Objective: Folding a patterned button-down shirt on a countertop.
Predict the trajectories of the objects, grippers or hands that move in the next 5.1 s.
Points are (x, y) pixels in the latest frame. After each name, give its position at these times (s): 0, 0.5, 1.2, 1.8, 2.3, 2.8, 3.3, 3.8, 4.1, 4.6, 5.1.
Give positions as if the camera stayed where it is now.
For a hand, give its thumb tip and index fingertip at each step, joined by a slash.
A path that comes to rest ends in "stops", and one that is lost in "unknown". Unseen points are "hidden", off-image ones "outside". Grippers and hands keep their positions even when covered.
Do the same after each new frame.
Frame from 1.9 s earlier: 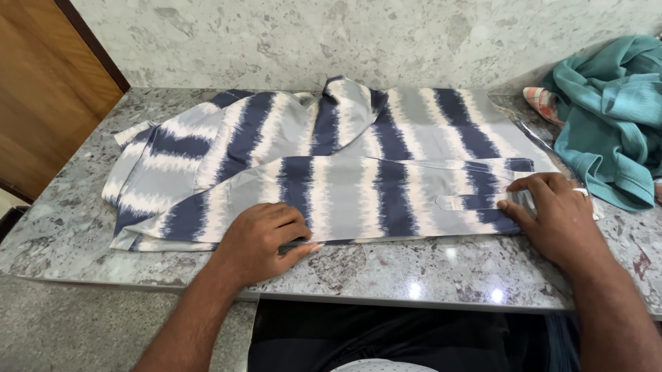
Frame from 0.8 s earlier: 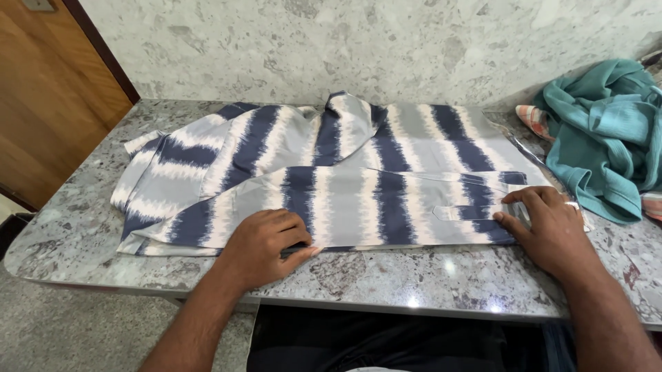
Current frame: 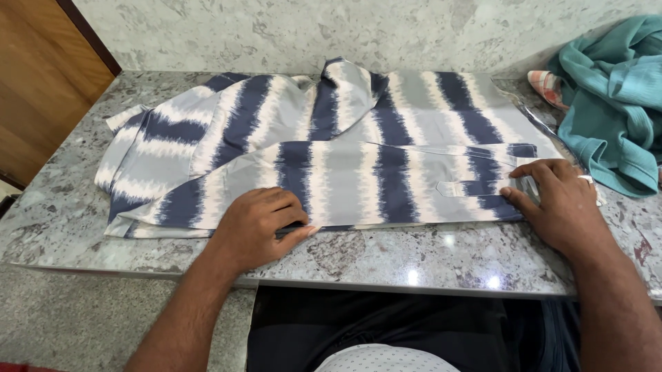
left hand: (313, 232)/(301, 226) (313, 233)/(301, 226) (313, 231)/(303, 224) (263, 222)/(272, 210) (202, 211)/(227, 196) (157, 215)/(188, 189) (258, 142)/(257, 142) (286, 147)/(276, 149) (283, 147)/(284, 135) (325, 182)/(327, 149) (313, 205)/(278, 150)
right hand: (503, 193)/(519, 180) (504, 195)/(517, 181) (502, 195)/(518, 182) (485, 232)/(490, 197) (515, 219)/(508, 196) (542, 215)/(526, 192) (490, 152)/(496, 142) (489, 141)/(502, 137) (505, 130)/(521, 137) (353, 158)/(346, 146) (359, 201)/(358, 146)

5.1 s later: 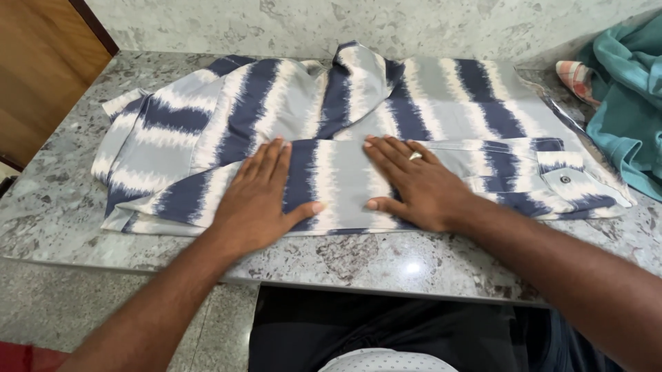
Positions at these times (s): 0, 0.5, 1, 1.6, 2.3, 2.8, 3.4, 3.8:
blue, grey and white striped shirt: (341, 149) (343, 151) (343, 155) (343, 170) (335, 162) (337, 156) (330, 159) (331, 151)
left hand: (320, 206)/(284, 145) (261, 202)/(218, 152) (248, 207)/(206, 159) (245, 217)/(205, 163) (267, 84)/(265, 67) (236, 56)/(230, 51) (347, 71)/(342, 56) (356, 68)/(350, 56)
right hand: (369, 204)/(370, 144) (444, 193)/(448, 138) (490, 196)/(504, 146) (500, 216)/(514, 160) (436, 84)/(431, 66) (467, 74)/(470, 62) (521, 59)/(531, 67) (525, 55)/(514, 48)

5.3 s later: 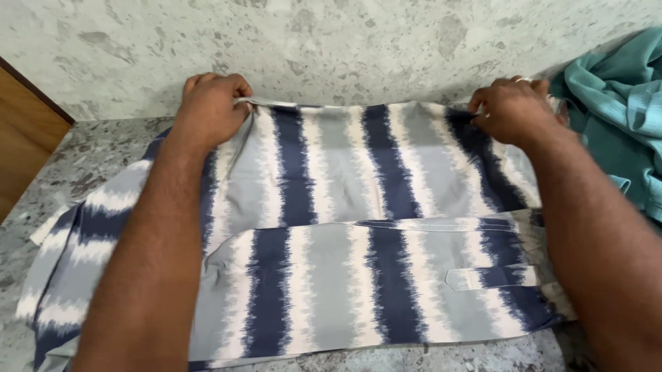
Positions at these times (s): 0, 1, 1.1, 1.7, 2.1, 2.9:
blue, grey and white striped shirt: (313, 229) (309, 280) (309, 280) (317, 254) (314, 256) (306, 260)
left hand: (248, 110)/(246, 100) (239, 268)/(238, 252) (255, 205)/(256, 199) (304, 187)/(288, 190) (296, 183)/(278, 189) (58, 169)/(64, 169)
right hand: (481, 123)/(472, 111) (591, 205)/(571, 189) (571, 148)/(563, 140) (533, 133)/(539, 128) (511, 151)/(529, 138) (275, 165)/(285, 152)

